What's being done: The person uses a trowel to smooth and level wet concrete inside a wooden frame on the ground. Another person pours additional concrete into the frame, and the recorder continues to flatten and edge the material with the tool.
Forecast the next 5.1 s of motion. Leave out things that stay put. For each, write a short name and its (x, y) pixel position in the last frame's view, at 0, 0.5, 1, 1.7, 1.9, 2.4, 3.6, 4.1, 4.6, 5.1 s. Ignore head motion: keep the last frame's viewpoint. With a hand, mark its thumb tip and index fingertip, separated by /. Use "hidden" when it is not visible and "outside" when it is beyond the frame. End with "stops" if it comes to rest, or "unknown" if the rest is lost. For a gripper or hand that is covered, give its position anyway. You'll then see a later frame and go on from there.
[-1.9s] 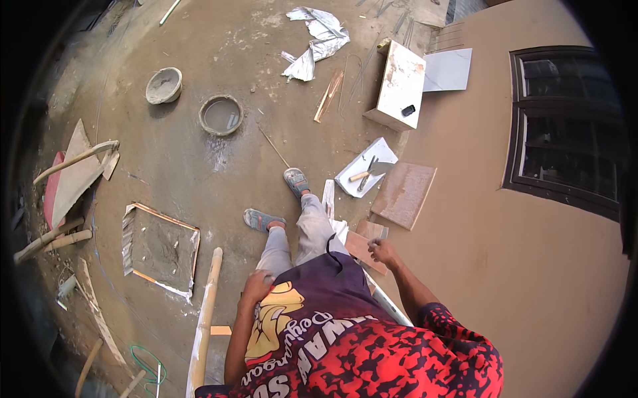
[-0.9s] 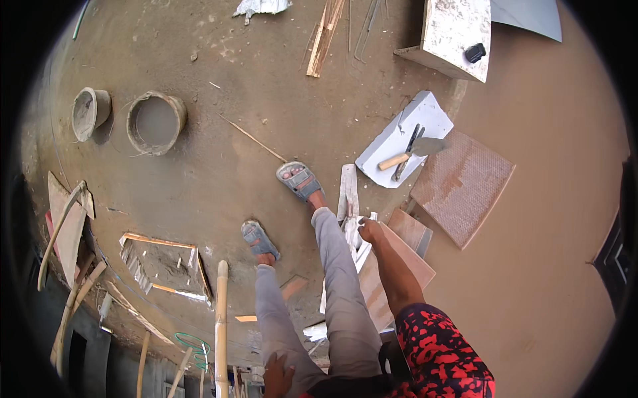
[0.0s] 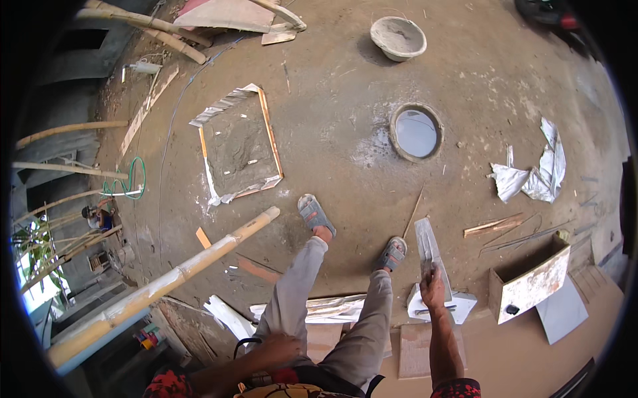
pointed gray plastering float trowel: (431, 257) (324, 155) (250, 125) (249, 133) (239, 130) (239, 133) (245, 149) (241, 153) stops
left hand: (301, 363)/(297, 355) (332, 347)/(344, 343) (241, 197)/(246, 196) (257, 164)/(259, 166) (263, 163)/(264, 165) (262, 160)/(264, 162) (263, 161)/(263, 163) (253, 172)/(254, 175) (193, 266)/(194, 289) (198, 271)/(194, 287)
right hand: (422, 282)/(429, 269) (328, 174)/(330, 163) (254, 134)/(252, 130) (255, 136)/(254, 135) (244, 134)/(243, 133) (245, 137)/(243, 137) (251, 151)/(250, 151) (244, 157)/(245, 155) stops

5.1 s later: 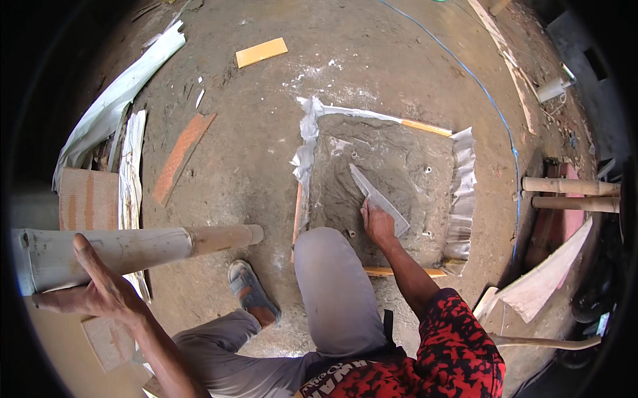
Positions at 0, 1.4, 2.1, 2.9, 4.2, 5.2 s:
pointed gray plastering float trowel: (380, 202) (403, 147) (369, 139) (411, 153) (442, 156) (395, 160)
right hand: (365, 210)/(370, 206) (389, 135)/(394, 139) (366, 134)/(372, 136) (405, 147)/(409, 150) (437, 150)/(442, 155) (393, 146)/(396, 154)

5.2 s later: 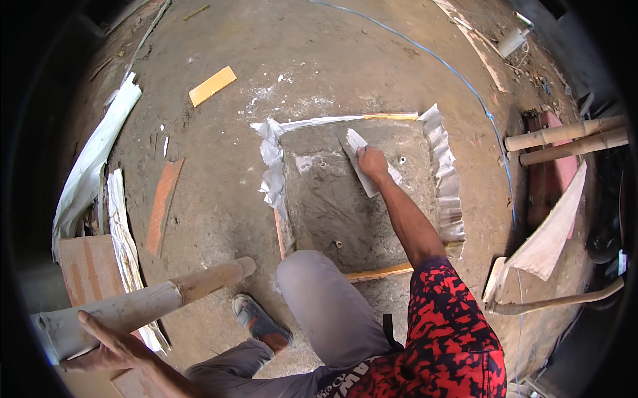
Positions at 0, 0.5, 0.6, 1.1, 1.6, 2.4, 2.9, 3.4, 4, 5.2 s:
pointed gray plastering float trowel: (367, 160) (434, 150) (435, 153) (425, 159) (397, 182) (372, 210) (349, 206) (382, 182) (383, 169) (372, 145)
left hand: (77, 310)/(63, 346) (80, 306)/(62, 337) (80, 305)/(63, 336) (79, 306)/(62, 344) (77, 304)/(64, 349) (80, 306)/(60, 349) (80, 304)/(60, 347) (82, 305)/(66, 348) (328, 188)/(325, 169) (334, 190)/(329, 170)
right hand: (360, 147)/(367, 153) (424, 144)/(431, 150) (428, 144)/(433, 151) (427, 152)/(428, 160) (402, 174)/(402, 179) (369, 217)/(375, 218) (333, 217)/(339, 213) (368, 189)/(374, 189) (374, 177)/(379, 177) (358, 155)/(361, 152)

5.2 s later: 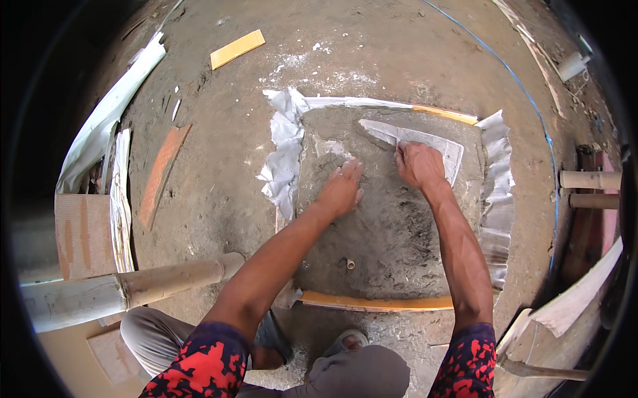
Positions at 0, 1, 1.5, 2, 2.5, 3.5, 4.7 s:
pointed gray plastering float trowel: (419, 143) (396, 219) (377, 218) stops
left hand: (360, 192)/(359, 165) (342, 185)/(353, 165) (215, 397)/(217, 392) outside outside outside outside
right hand: (400, 152)/(404, 150) (395, 225)/(397, 222) (437, 267)/(436, 257) outside outside (402, 381)/(404, 374) outside

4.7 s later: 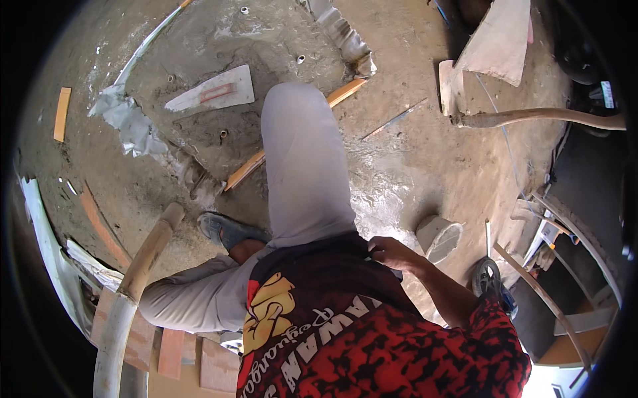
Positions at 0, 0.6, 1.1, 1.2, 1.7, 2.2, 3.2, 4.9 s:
pointed gray plastering float trowel: (215, 92) (215, 92) (215, 92) (215, 92) (215, 92) (215, 92) (215, 92) (300, 122)
left hand: (237, 336)/(240, 335) (257, 377)/(261, 375) (219, 299)/(221, 295) (247, 284)/(245, 273) (247, 280)/(239, 264) (258, 280)/(247, 269) (265, 314)/(258, 286) (145, 373)/(143, 392)
right hand: (375, 254)/(372, 248) (431, 291)/(433, 291) (319, 223)/(317, 229) (300, 232)/(298, 239) (297, 210)/(295, 211) (272, 260)/(272, 262) (275, 257)/(276, 247) (293, 147)/(294, 138)

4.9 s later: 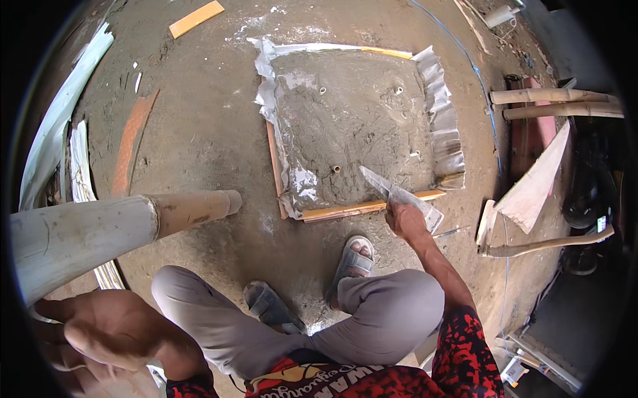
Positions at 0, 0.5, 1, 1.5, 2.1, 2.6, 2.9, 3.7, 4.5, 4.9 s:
pointed gray plastering float trowel: (403, 199) (383, 215) (365, 212) (396, 164) (375, 214) (355, 217) (346, 216) (412, 206) (371, 161) (380, 150)
right hand: (388, 216)/(392, 210) (372, 226)/(372, 222) (359, 235)/(360, 224) (393, 187)/(389, 182) (363, 243)/(368, 223) (354, 234)/(351, 226) (346, 231)/(343, 222) (400, 211)/(401, 210) (368, 171)/(372, 170) (371, 153)/(379, 154)

